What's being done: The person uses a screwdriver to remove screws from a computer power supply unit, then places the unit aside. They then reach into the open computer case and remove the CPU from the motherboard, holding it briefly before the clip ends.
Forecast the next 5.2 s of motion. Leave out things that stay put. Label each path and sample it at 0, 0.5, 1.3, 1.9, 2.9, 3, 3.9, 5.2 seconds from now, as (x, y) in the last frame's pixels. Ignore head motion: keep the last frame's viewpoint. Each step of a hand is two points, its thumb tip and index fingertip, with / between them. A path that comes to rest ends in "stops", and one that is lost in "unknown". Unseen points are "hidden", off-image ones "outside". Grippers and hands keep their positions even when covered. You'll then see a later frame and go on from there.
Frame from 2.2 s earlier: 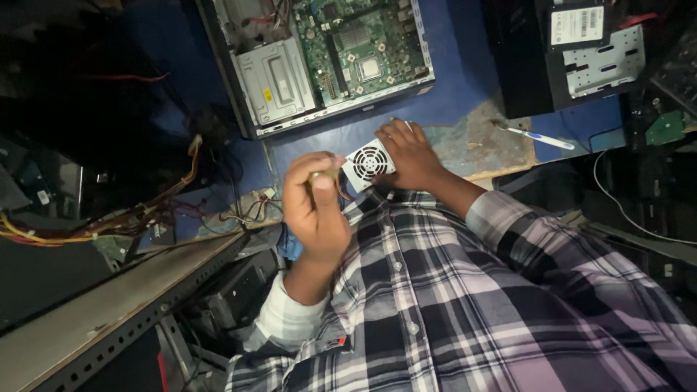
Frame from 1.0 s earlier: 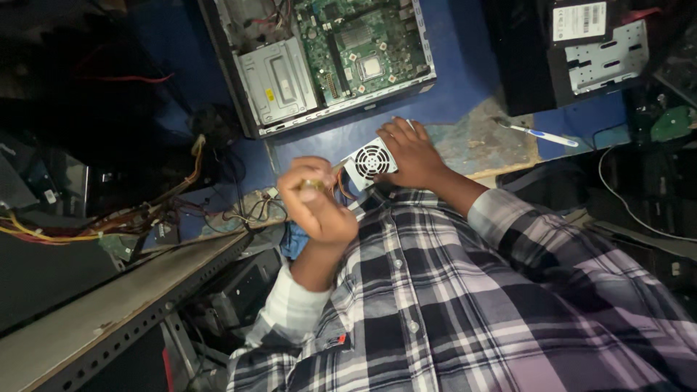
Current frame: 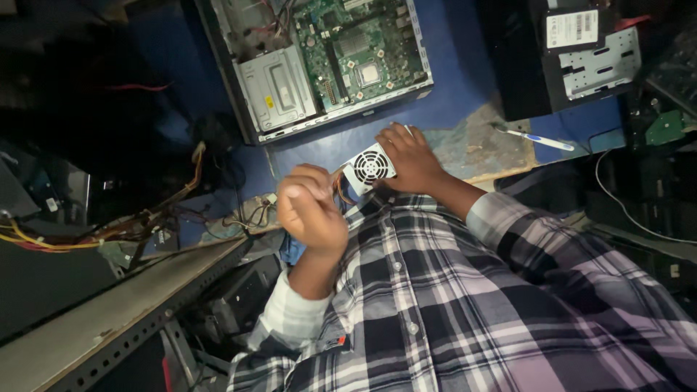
yellow-handled screwdriver: (313, 186) (357, 193) (319, 178) (337, 157) (329, 152) (324, 151) (348, 223) (323, 177)
silver power supply unit with fan grille: (378, 163) (381, 162) (375, 164) (363, 181) (363, 181) (370, 175) stops
left hand: (295, 185)/(320, 190) (382, 204)/(348, 200) (318, 171)/(328, 182) (352, 156)/(350, 137) (344, 154)/(343, 155) (336, 149)/(342, 150) (375, 230)/(355, 232) (306, 170)/(332, 176)
right hand: (376, 185)/(378, 136) (382, 183)/(376, 137) (374, 187)/(376, 135) (339, 176)/(308, 149) (374, 161)/(372, 129) (377, 171)/(381, 136) (379, 179)/(384, 145) (379, 179)/(383, 147)

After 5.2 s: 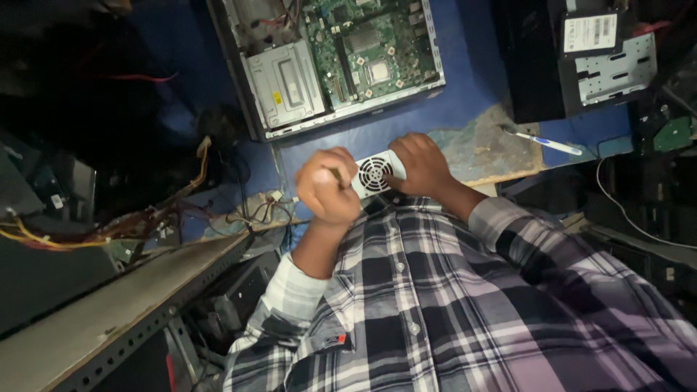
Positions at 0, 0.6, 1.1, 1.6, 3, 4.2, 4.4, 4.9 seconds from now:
yellow-handled screwdriver: (335, 176) (304, 169) (318, 205) (337, 158) (339, 176) (343, 181) (341, 179) (397, 141)
silver power supply unit with fan grille: (382, 172) (381, 173) (367, 187) (367, 187) (367, 187) (366, 172) (366, 172) (366, 161)
left hand: (320, 168)/(344, 176) (310, 173)/(302, 154) (343, 195)/(321, 161) (358, 162)/(354, 137) (357, 171)/(321, 126) (357, 194)/(337, 163) (357, 194)/(335, 160) (360, 189)/(330, 156)
right hand: (386, 180)/(391, 147) (390, 168)/(391, 140) (380, 194)/(360, 167) (360, 169)/(349, 146) (360, 197)/(337, 173) (308, 180)/(343, 185) (307, 168)/(337, 181) (363, 136)/(391, 153)

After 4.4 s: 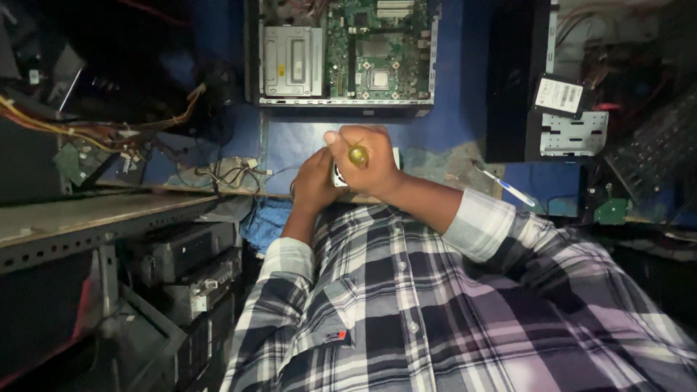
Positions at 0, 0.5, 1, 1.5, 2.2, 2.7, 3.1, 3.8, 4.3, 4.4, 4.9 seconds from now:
yellow-handled screwdriver: (358, 156) (425, 132) (426, 151) (424, 156) (423, 159) (372, 191) (379, 185) (406, 155) (400, 192) (395, 168) (417, 134)
silver power supply unit with fan grille: (365, 169) (365, 161) (361, 156) (361, 155) (361, 155) (359, 155) (355, 156) (365, 158) stops
left hand: (350, 188)/(339, 148) (351, 186)/(332, 146) (351, 183)/(331, 142) (350, 184)/(330, 143) (350, 184)/(330, 143) (357, 185)/(345, 150) (378, 190)/(373, 174) (348, 183)/(337, 144) stops
right hand: (331, 135)/(353, 158) (396, 118)/(415, 143) (404, 135)/(423, 160) (400, 144)/(420, 165) (396, 149)/(417, 170) (359, 205)/(357, 191) (362, 226)/(383, 206) (377, 137)/(393, 162) (372, 213)/(399, 195) (370, 196)/(405, 174) (405, 105)/(409, 124)

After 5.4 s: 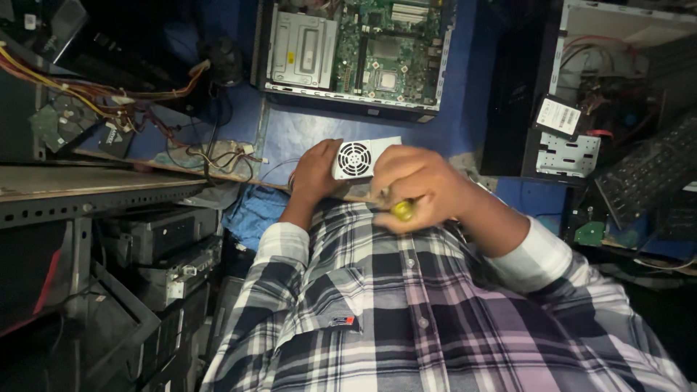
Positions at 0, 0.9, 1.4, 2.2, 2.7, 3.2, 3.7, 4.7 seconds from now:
yellow-handled screwdriver: (400, 206) (406, 170) (397, 208) (386, 179) (400, 172) (416, 172) (392, 168) (393, 167)
left hand: (344, 182)/(342, 140) (345, 182)/(340, 141) (343, 182)/(340, 141) (348, 172)/(340, 139) (343, 182)/(338, 140) (341, 181)/(324, 142) stops
right hand: (382, 218)/(405, 201) (380, 161)/(383, 162) (393, 235)/(403, 207) (357, 176)/(341, 178) (376, 147)/(365, 143) (393, 157)/(380, 156) (368, 150)/(357, 146) (365, 158)/(352, 160)

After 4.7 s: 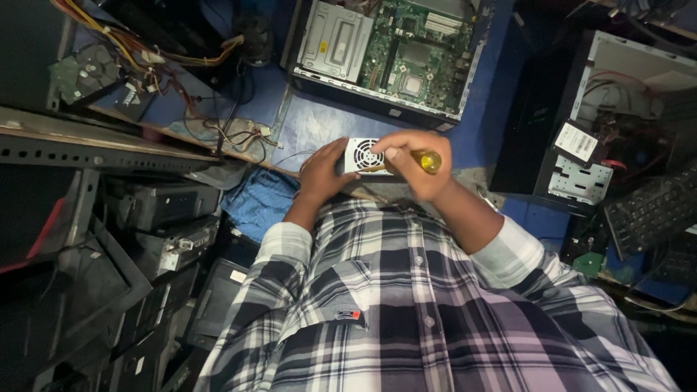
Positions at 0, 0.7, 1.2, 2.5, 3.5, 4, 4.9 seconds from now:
yellow-handled screwdriver: (417, 163) (384, 187) (380, 187) (382, 168) (387, 150) (376, 177) (372, 166)
silver power supply unit with fan grille: (377, 155) (387, 151) (397, 152) stops
left hand: (357, 178)/(346, 138) (366, 190)/(365, 176) (368, 197)/(375, 175) (394, 172)/(380, 180) (385, 148)/(386, 140) (397, 176)/(383, 185) (368, 165)/(372, 163)
right hand: (392, 149)/(379, 150) (358, 200)/(354, 190) (348, 205)/(380, 187) (401, 185)/(413, 139) stops

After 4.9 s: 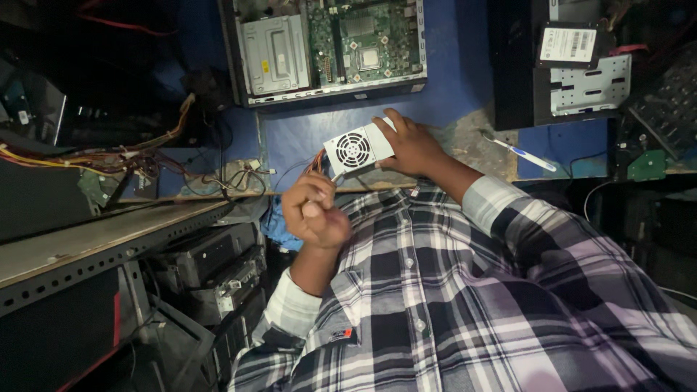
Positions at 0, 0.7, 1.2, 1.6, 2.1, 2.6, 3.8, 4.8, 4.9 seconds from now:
yellow-handled screwdriver: (318, 200) (333, 200) (335, 193) (311, 177) (322, 184) (298, 183) (280, 198) (286, 194) (289, 201)
silver power supply unit with fan grille: (362, 148) (367, 148) (347, 150) (352, 151) (355, 150) (351, 148) stops
left hand: (311, 205)/(319, 195) (348, 189)/(347, 194) (353, 190)/(343, 181) (318, 174)/(312, 162) (332, 182)/(336, 190) (299, 175)/(308, 165) (273, 200)/(293, 188) (296, 190)/(299, 183) (296, 196)/(305, 189)

